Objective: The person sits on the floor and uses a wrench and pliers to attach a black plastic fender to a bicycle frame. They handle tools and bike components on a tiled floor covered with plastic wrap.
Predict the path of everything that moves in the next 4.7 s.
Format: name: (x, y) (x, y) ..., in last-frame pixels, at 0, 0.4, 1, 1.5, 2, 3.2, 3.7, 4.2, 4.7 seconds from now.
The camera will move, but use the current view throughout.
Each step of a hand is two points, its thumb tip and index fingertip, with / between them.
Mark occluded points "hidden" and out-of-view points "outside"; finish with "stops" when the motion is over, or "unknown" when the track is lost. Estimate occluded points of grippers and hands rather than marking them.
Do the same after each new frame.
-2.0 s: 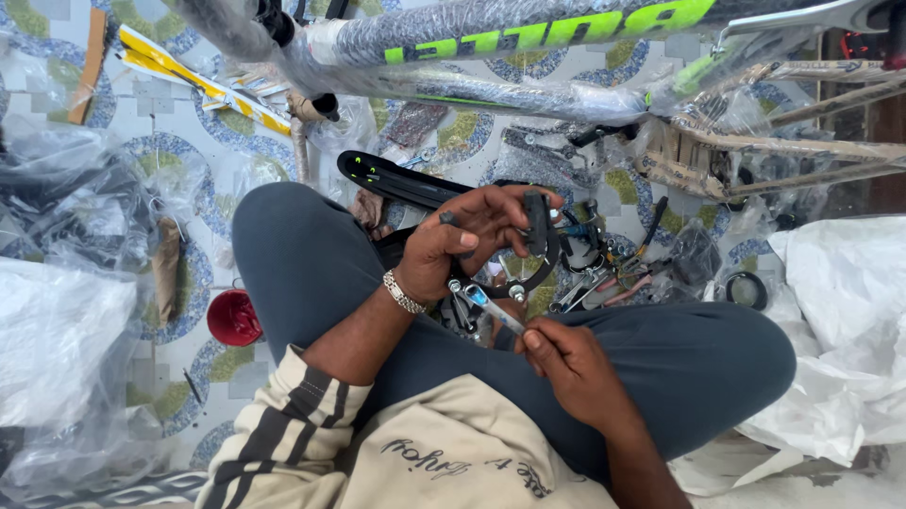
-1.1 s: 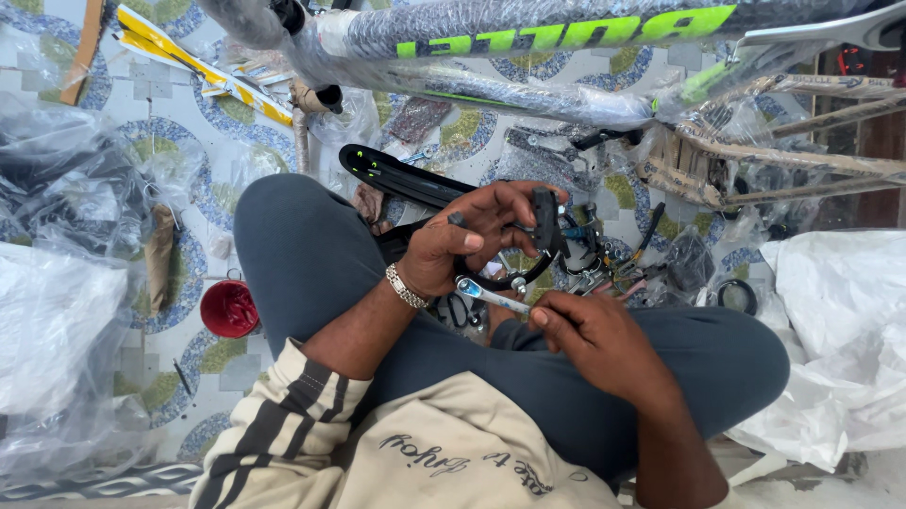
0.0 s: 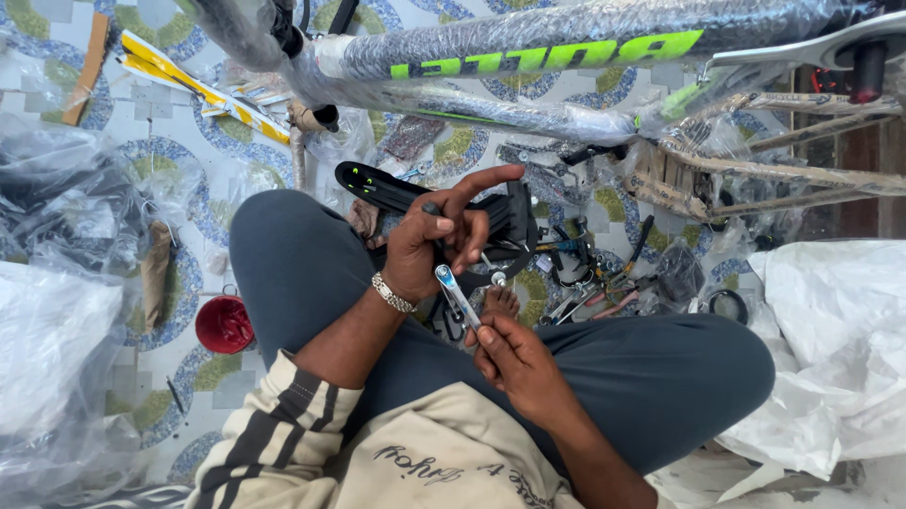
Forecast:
black brake caliper: (515, 247) (522, 245) (538, 296) (540, 323) (533, 292) (503, 250) (505, 241) (499, 236) (500, 225)
small silver wrench: (459, 298) (469, 300) (472, 329) (474, 336) (476, 326) (484, 299) (488, 295) (471, 292) (475, 321)
left hand: (444, 220)/(443, 236) (446, 222)/(453, 242) (467, 252)/(466, 267) (471, 272)/(489, 284) (470, 263)/(488, 273) (464, 266)/(447, 257) (481, 261)/(459, 257) (462, 213)/(453, 238) (465, 213)/(453, 242)
right hand: (483, 330)/(469, 344) (495, 331)/(481, 346) (495, 356)/(485, 376) (500, 369)/(489, 383) (506, 350)/(493, 372) (514, 305)/(521, 311) (511, 298)/(511, 299) (490, 315)/(484, 343) (497, 322)/(496, 340)

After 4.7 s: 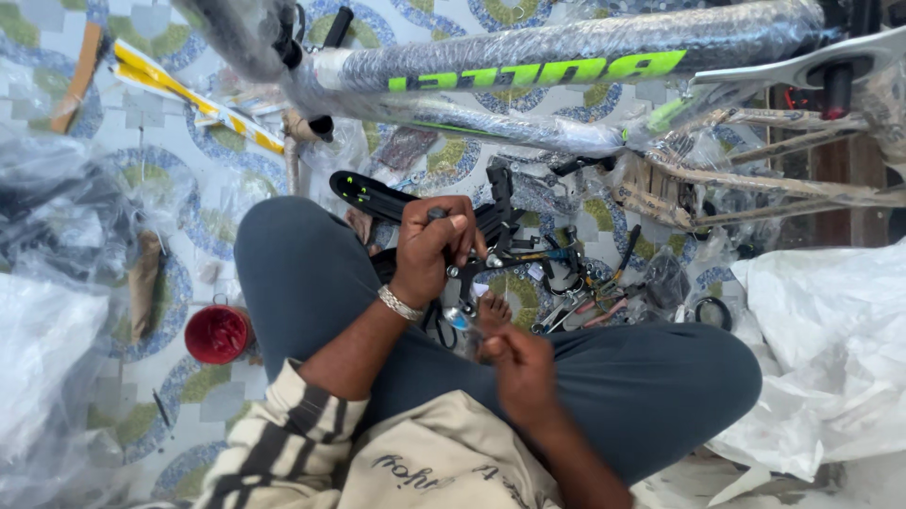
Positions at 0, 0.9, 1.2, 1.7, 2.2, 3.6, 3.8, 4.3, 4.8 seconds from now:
black brake caliper: (495, 233) (495, 268) (487, 259) (487, 244) (486, 241) (484, 224) (459, 219) (491, 269) (501, 253)
small silver wrench: (470, 328) (471, 286) (463, 291) (469, 298) (454, 278) (435, 278) hidden hidden hidden
left hand: (462, 222)/(449, 250) (468, 201)/(456, 246) (441, 182)/(432, 232) (435, 168)/(430, 220) (424, 179)/(418, 226) (418, 163)/(415, 213) (403, 159)/(399, 212) (423, 193)/(428, 241) (486, 282)/(471, 191)
right hand: (492, 329)/(490, 347) (501, 300)/(519, 312) (493, 312)/(494, 334) (499, 327)/(497, 342) (499, 298)/(497, 311) (455, 313)/(447, 348) (519, 322)/(515, 328) (549, 303)/(547, 277) (516, 282)/(522, 264)

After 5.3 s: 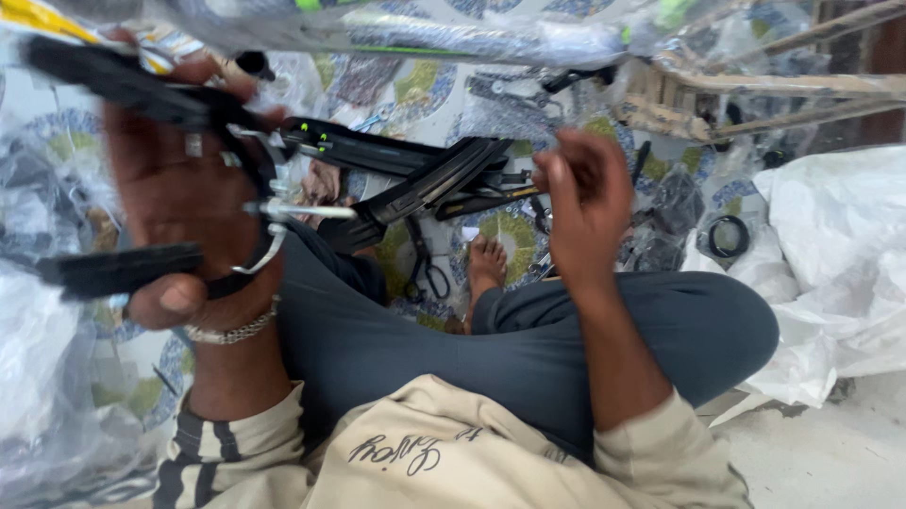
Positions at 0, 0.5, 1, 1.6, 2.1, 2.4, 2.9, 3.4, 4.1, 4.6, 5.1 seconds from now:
black brake caliper: (248, 184) (291, 186) (269, 209) (301, 177) (321, 168) (319, 170) (327, 169) (343, 179) (353, 188) (366, 195) (376, 198)
black plastic fender with green marks: (413, 194) (427, 183) (438, 169) (661, 187) (634, 157) (630, 197) (614, 258) (603, 249) (616, 229) (610, 235) (603, 254)
left hand: (205, 277)/(154, 81) (242, 269)/(215, 105) (275, 300)/(206, 90) (372, 241)/(255, 80) (392, 235)/(284, 80) (375, 216)/(298, 94) (378, 214)/(318, 100) (382, 233)/(330, 120) (381, 254)/(347, 125) (391, 269)/(356, 124) (402, 279)/(353, 105)
right hand: (553, 168)/(557, 145) (437, 187)/(442, 195) (477, 165)/(475, 173) (658, 177)/(705, 144) (582, 164)/(639, 114) (570, 184)/(569, 143) (567, 211)/(577, 126) (546, 219)/(559, 145) (523, 236)/(551, 159) (528, 241)/(554, 168) (539, 242)/(567, 175)

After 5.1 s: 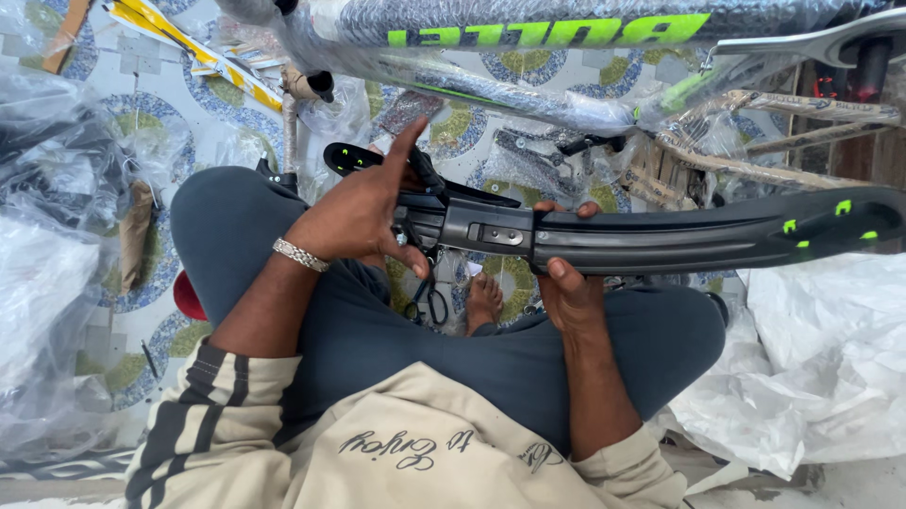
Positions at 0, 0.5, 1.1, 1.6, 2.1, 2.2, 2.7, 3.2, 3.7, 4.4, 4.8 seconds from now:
black brake caliper: (411, 205) (411, 214) (385, 322) (418, 329) (439, 241) (442, 229) (389, 167) (406, 156) (406, 155) (431, 177) (435, 183)
black plastic fender with green marks: (616, 242) (623, 251) (586, 336) (586, 331) (621, 201) (629, 192) (534, 123) (531, 50) (536, 47) (584, 71) (619, 78)
left hand: (420, 279)/(406, 127) (442, 277)/(472, 174) (405, 391)/(409, 254) (431, 383)/(453, 264) (460, 283)/(463, 235) (469, 283)/(470, 221) (434, 205)/(431, 137) (454, 185)/(447, 131) (451, 188)/(450, 130) (464, 205)/(476, 148) (463, 214)/(477, 150)
right hand: (549, 262)/(579, 212) (537, 268)/(580, 217) (501, 362)/(535, 303) (508, 363)/(535, 298) (522, 267)/(541, 211) (518, 250)/(548, 189) (525, 240)/(525, 233) (512, 262)/(523, 262) (516, 270)/(526, 266) (504, 224)/(513, 203) (486, 238)/(496, 203)

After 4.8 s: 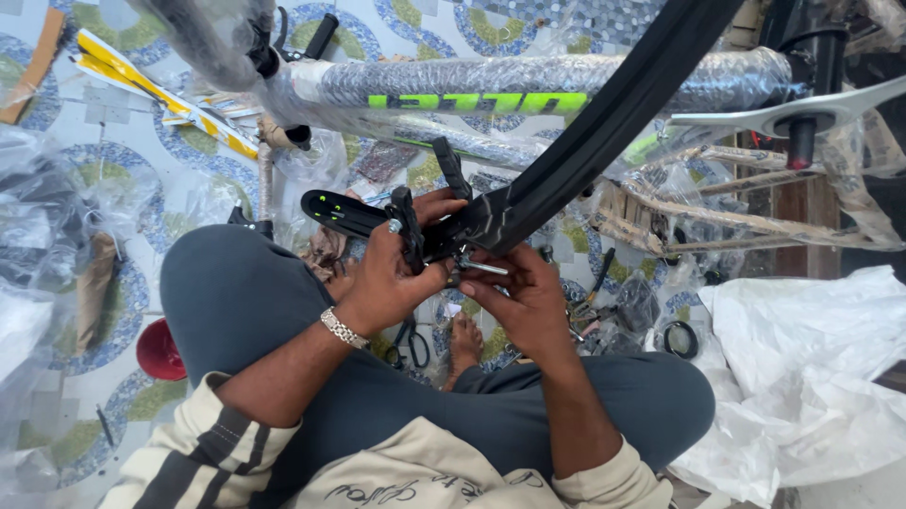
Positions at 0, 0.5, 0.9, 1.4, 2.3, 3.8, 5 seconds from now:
black brake caliper: (418, 238) (400, 244) (355, 239) outside outside outside (102, 2)
black plastic fender with green marks: (587, 141) (597, 160) (606, 124) outside outside (327, 19) outside
left hand: (446, 267)/(458, 206) (428, 277)/(439, 208) (392, 278)/(396, 197) outside outside (177, 69)/(135, 31) (146, 43)/(121, 54)
right hand: (468, 287)/(477, 252) (456, 276)/(454, 257) (419, 261)/(415, 240) (240, 293)/(216, 214) (500, 211)/(507, 181) (386, 23)/outside (324, 29)/outside

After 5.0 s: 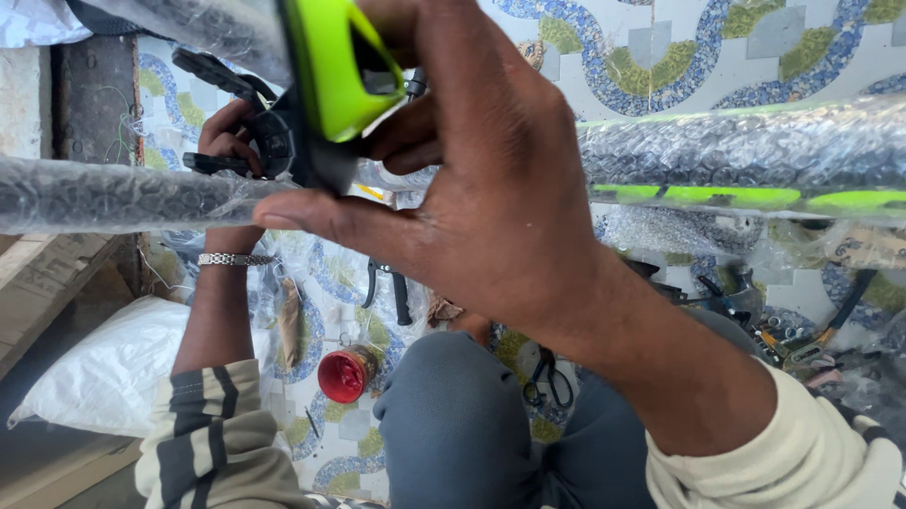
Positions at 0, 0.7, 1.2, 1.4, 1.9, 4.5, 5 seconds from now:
black brake caliper: (234, 120) (239, 112) (239, 114) (232, 123) (210, 136) hidden hidden
black plastic fender with green marks: (314, 106) (330, 118) (342, 121) (346, 122) (370, 115) hidden hidden
left hand: (271, 142)/(256, 158) (278, 156)/(254, 159) (279, 164)/(252, 123) (151, 156)/(211, 128) (160, 95)/(198, 76) unknown
right hand: (326, 235)/(375, 32) (338, 225)/(393, 63) (337, 228)/(418, 77) (350, 234)/(429, 75) (360, 200)/(466, 75) (690, 294)/(690, 285) (667, 326)/(686, 312)

